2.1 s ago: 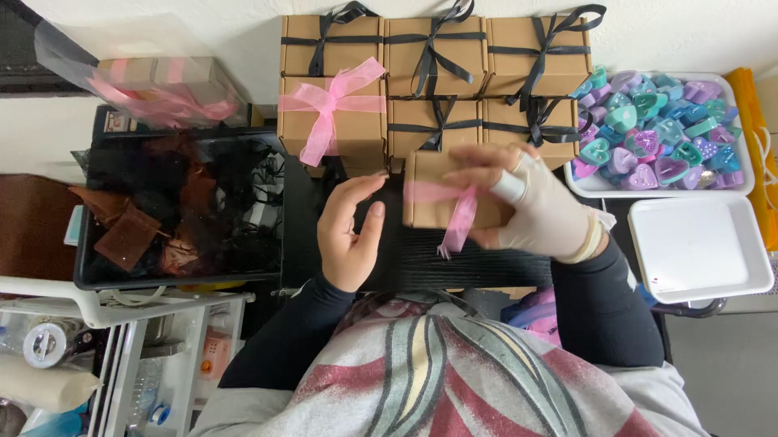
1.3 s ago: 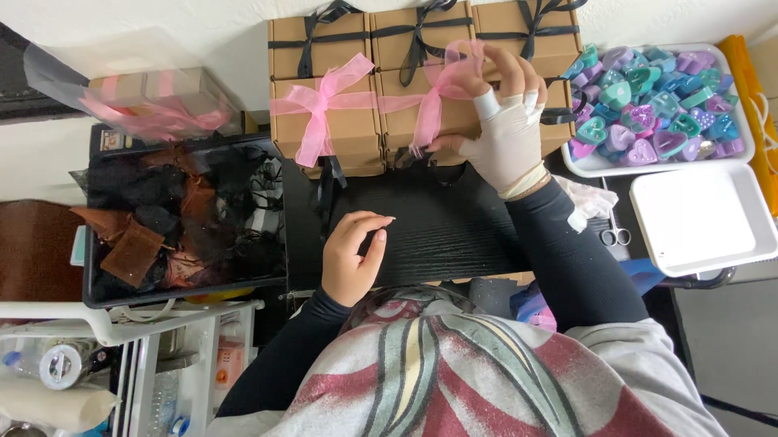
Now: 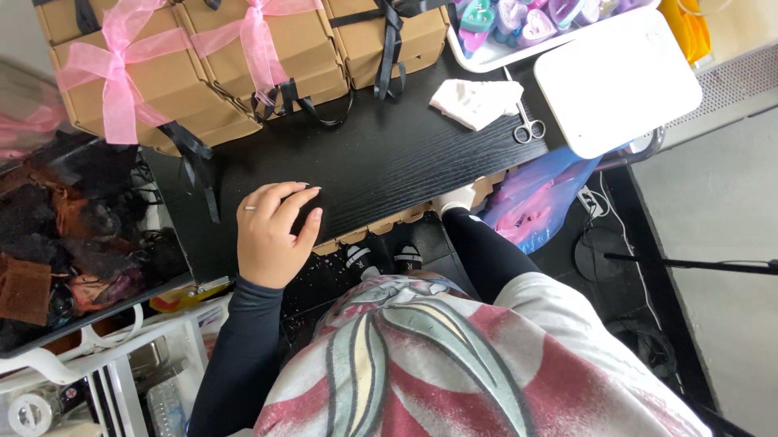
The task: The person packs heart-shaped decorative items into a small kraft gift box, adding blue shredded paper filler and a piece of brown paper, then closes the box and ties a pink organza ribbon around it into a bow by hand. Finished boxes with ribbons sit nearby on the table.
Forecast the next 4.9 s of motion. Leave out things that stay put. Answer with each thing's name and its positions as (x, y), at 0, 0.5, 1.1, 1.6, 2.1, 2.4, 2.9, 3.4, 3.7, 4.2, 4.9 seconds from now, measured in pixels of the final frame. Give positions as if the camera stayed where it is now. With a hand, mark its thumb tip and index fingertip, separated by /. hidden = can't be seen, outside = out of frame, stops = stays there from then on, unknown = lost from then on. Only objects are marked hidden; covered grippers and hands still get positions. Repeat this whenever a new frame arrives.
open kraft gift box: hidden (468, 198) (466, 192) (347, 117) (340, 115) stops
blue plastic bag: (535, 200) (535, 200) (535, 200) (535, 200) (532, 201) (533, 207) (536, 209) (548, 208) (520, 211) (527, 215) (536, 209)
left hand: (316, 209)/(313, 192) (315, 203)/(312, 186) (319, 242)/(335, 229) (329, 183)/(304, 141) (315, 174)/(296, 153) (420, 257)/(426, 259) (480, 233)/(478, 218) (456, 228)/(472, 202) (440, 229)/(459, 211) (436, 227)/(443, 203) (444, 201)/(457, 213)
right hand: (431, 187)/(441, 180) (473, 218)/(485, 169) (496, 227)/(472, 162) (392, 199)/(377, 156) (497, 206)/(498, 219) (476, 254)/(483, 234) (460, 248)/(456, 242) (457, 232)/(464, 191) (498, 201)/(492, 194) (513, 205)/(527, 179) (539, 229)/(528, 221)

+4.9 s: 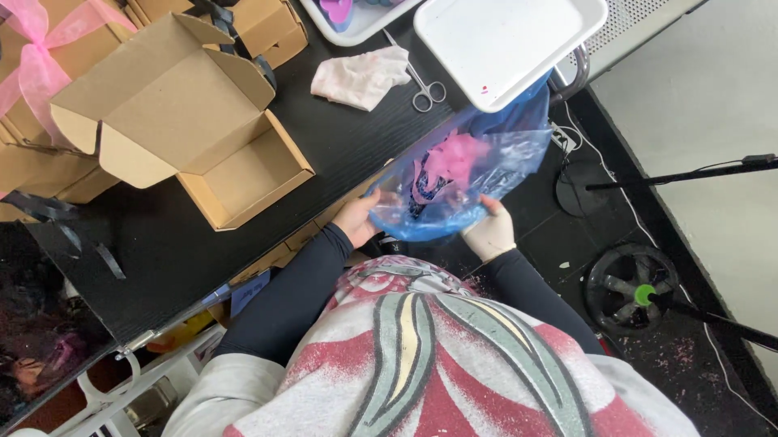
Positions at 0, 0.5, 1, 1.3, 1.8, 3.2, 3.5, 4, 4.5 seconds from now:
blue plastic bag: (452, 180) (430, 188) (444, 185) (442, 184) (437, 182) (437, 174) (438, 170) (432, 173) (432, 171)
clump of blue shredded paper: (425, 192) (425, 192) (414, 210) (410, 218) (423, 193) (417, 188) (418, 186) (429, 180) (443, 164)
left hand: (379, 191)/(395, 199) (372, 190)/(376, 201) (382, 198)/(398, 198) (379, 200)/(391, 195) (373, 207)/(394, 187) (403, 228)/(382, 207) (407, 230)/(381, 210) (395, 222)/(380, 215) (391, 223)/(382, 217)
right hand: (483, 196)/(471, 190) (464, 183)/(453, 197) (427, 216)/(418, 203) (424, 216)/(417, 211) (432, 191)/(428, 176) (432, 188)/(420, 178) (413, 198)/(413, 185) (462, 172)/(451, 152) (455, 156)/(448, 148)

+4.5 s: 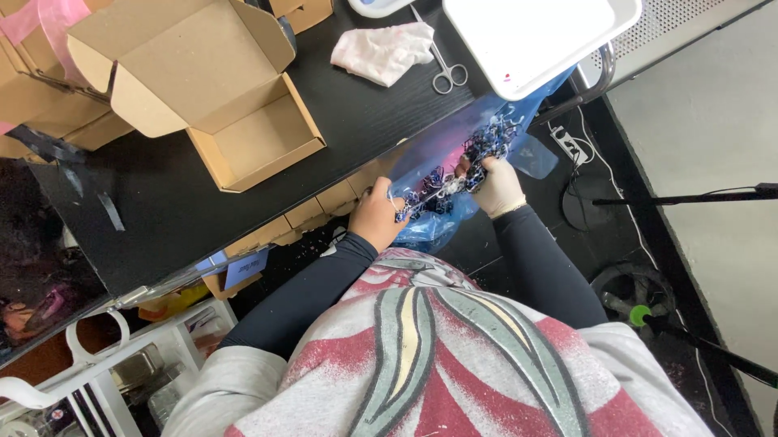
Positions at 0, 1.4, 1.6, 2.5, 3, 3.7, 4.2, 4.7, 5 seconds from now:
blue plastic bag: (456, 170) (469, 168) (474, 167) (478, 163) (468, 170) (462, 172) (464, 175) (471, 175) (475, 164)
clump of blue shredded paper: (468, 164) (476, 170) (459, 177) (455, 176) (473, 164) (501, 139) (506, 143) (455, 198) (430, 220)
left hand: (406, 218)/(399, 210) (418, 222)/(408, 222) (428, 215)/(411, 182) (410, 210)/(410, 207) (414, 210)/(402, 212) (405, 209)/(395, 213) (407, 214)/(393, 206) (403, 208)/(406, 193) (403, 203)/(414, 198)
right hand: (479, 158)/(473, 150) (476, 177)/(480, 167) (457, 190)/(455, 178) (467, 170)/(459, 167) (464, 169)/(460, 166) (501, 134)/(489, 135) (508, 148)/(502, 155) (458, 221)/(455, 187) (417, 246)/(399, 220)

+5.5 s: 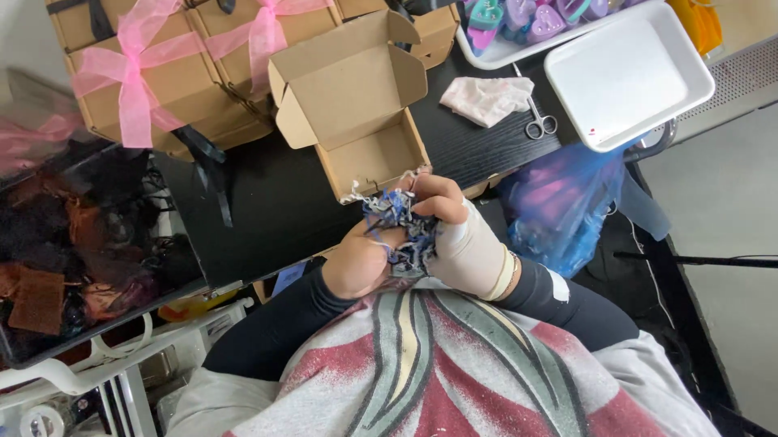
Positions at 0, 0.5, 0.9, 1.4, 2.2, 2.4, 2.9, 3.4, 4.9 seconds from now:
clump of blue shredded paper: (399, 223) (376, 212) (340, 197) (359, 191) (356, 151) (356, 188) (346, 146) (338, 156) (366, 164)
left hand: (412, 235)/(426, 188) (410, 243)/(413, 176) (277, 155)/(346, 97) (315, 166)/(365, 100) (326, 126)/(377, 88) (350, 149)/(379, 123) (367, 152)/(342, 109) (345, 197)/(341, 144) (361, 209)/(352, 162)
right hand: (414, 243)/(416, 204) (371, 251)/(354, 189) (378, 241)/(358, 207) (377, 183)/(345, 156) (358, 248)/(331, 213) (352, 199)/(325, 152) (391, 182)/(388, 171) (404, 200)/(404, 165) (397, 223)/(394, 159)

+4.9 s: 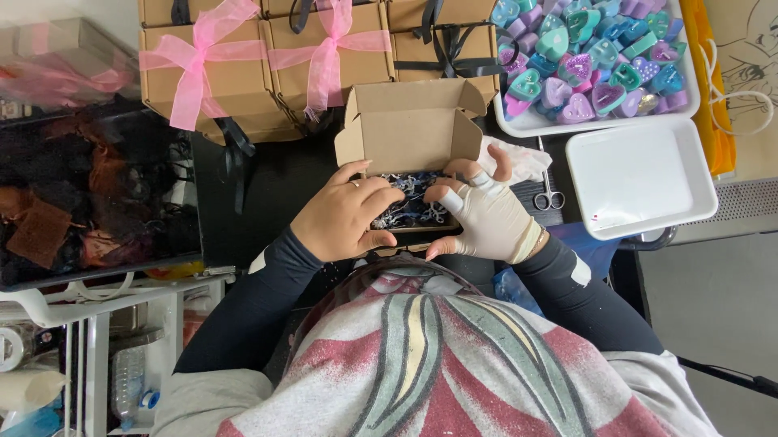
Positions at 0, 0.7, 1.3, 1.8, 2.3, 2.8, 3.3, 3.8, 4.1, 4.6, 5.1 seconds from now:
open kraft gift box: (410, 155) (409, 151) (405, 150) (420, 149) (410, 152) (418, 156) (419, 157) (419, 156) (424, 149) (414, 139) (414, 139)
clump of blue shredded paper: (411, 202) (405, 196) (411, 194) (422, 193) (413, 192) (422, 199) (424, 201) (428, 201) (422, 195) (424, 189) (412, 172)
white wiping cloth: (518, 160) (518, 160) (518, 160) (518, 160) (518, 160) (518, 160) (518, 160) (518, 160) (518, 160) (518, 160) (569, 216)
left hand: (401, 244)/(398, 197) (402, 248)/(384, 219) (412, 229)/(393, 196) (412, 230)/(410, 219) (408, 238)/(411, 220) (411, 236)/(398, 229) (411, 238)/(398, 235) (415, 236)/(410, 228) (415, 230)/(410, 224) (422, 219)/(426, 196) (433, 214)/(430, 191)
right hand: (425, 261)/(434, 201) (405, 252)/(413, 206) (419, 244)/(434, 211) (431, 232)/(443, 185) (413, 234)/(423, 193) (432, 229)/(447, 216) (418, 229)/(444, 184) (459, 226)/(469, 218) (441, 237)/(447, 211) (507, 187)/(518, 161) (569, 205)/(571, 206)

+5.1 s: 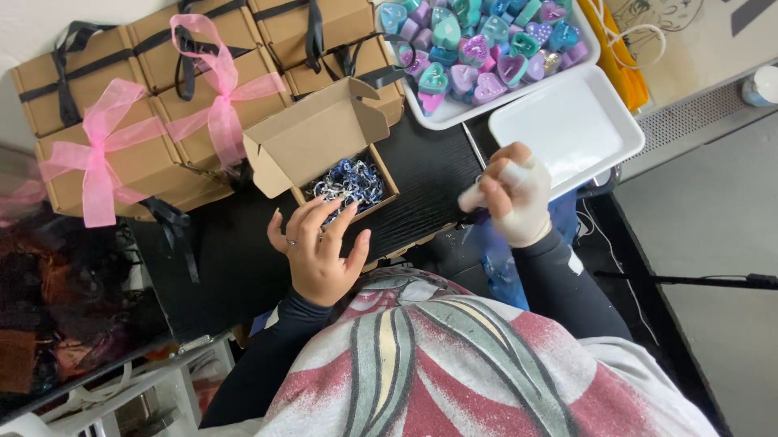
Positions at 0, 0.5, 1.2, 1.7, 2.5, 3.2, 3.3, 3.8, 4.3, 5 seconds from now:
white wiping cloth: (474, 197) (447, 207) (402, 223) (408, 225) (380, 232) (382, 239) (391, 239) (361, 269) (354, 247) (493, 136)
purple heart-shaped piece: hidden hidden (383, 218) (371, 230) (386, 247) (377, 240) (375, 238) (342, 228) (376, 250) (289, 251)
left hand: (365, 228)/(353, 208) (358, 231)/(350, 213) (371, 246)/(377, 221) (356, 239)/(365, 206) (364, 248)/(358, 193) (384, 267)/(366, 206) (380, 260)/(362, 205) (344, 256)/(334, 208) (381, 266)/(376, 225) (290, 265)/(286, 237)
right hand: (488, 181)/(490, 182) (469, 109)/(497, 79) (376, 248)/(396, 208) (403, 250)/(394, 204) (401, 243)/(387, 219) (395, 237)/(396, 223) (416, 227)/(403, 232) (383, 263)/(371, 255) (395, 253)/(360, 231) (514, 121)/(495, 118)

